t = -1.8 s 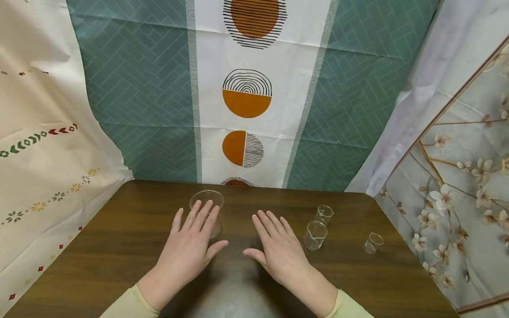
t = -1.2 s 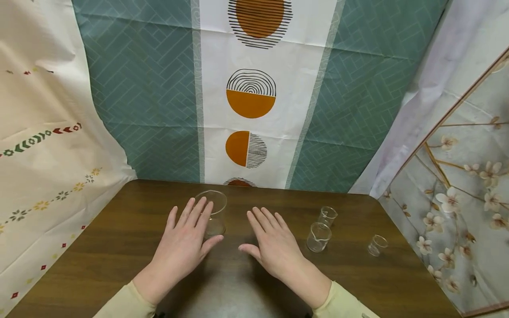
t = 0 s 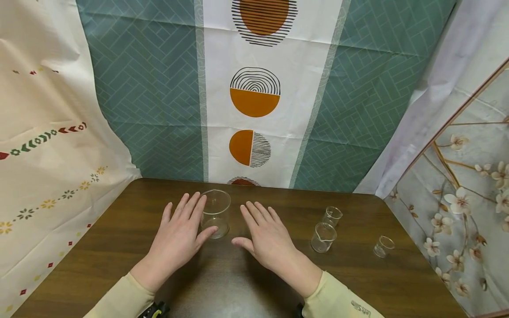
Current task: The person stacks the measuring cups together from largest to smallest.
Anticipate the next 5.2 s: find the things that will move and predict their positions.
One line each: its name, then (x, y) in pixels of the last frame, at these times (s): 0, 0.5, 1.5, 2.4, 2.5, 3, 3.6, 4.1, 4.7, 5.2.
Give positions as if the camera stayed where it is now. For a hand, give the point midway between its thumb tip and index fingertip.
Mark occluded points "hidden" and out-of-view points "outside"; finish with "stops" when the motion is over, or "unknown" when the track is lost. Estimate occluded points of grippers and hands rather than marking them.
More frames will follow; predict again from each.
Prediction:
large clear glass beaker: (215, 213) (215, 213) (215, 213) (216, 214) (216, 214) (217, 215) (221, 217) (225, 221) (233, 226) (241, 228)
right hand: (235, 223) (232, 221) (227, 218) stops

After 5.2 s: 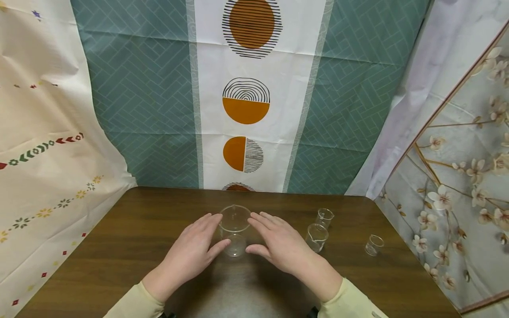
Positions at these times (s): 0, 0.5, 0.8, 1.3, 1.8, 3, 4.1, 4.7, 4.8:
large clear glass beaker: (235, 230) (240, 232) (243, 233) (247, 234) (249, 234) (250, 237) stops
left hand: (223, 229) (229, 232) (232, 233) (235, 235) (237, 235) (243, 222) (248, 225) stops

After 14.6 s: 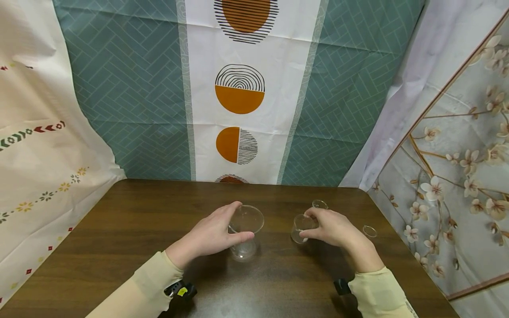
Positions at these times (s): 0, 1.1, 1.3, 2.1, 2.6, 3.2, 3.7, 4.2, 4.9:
medium clear glass beaker: (303, 229) (295, 221) (294, 219) (286, 212) (278, 208) (273, 203) (272, 200) (267, 201) (261, 203)
right hand: (300, 227) (294, 218) (293, 216) (283, 209) (275, 205) (269, 199) (268, 196) (263, 197) (258, 200)

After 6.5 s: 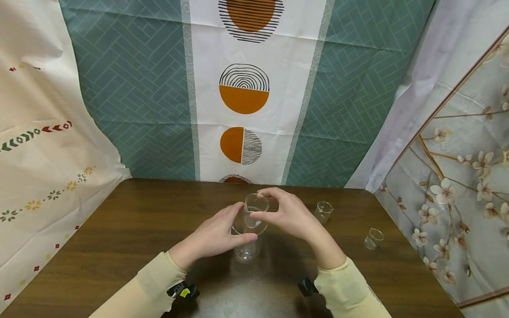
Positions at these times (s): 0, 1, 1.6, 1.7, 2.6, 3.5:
medium clear glass beaker: (255, 210) (253, 218) (252, 219) (252, 219) (249, 222) (246, 226)
right hand: (252, 206) (249, 213) (249, 214) (248, 215) (245, 219) (243, 223)

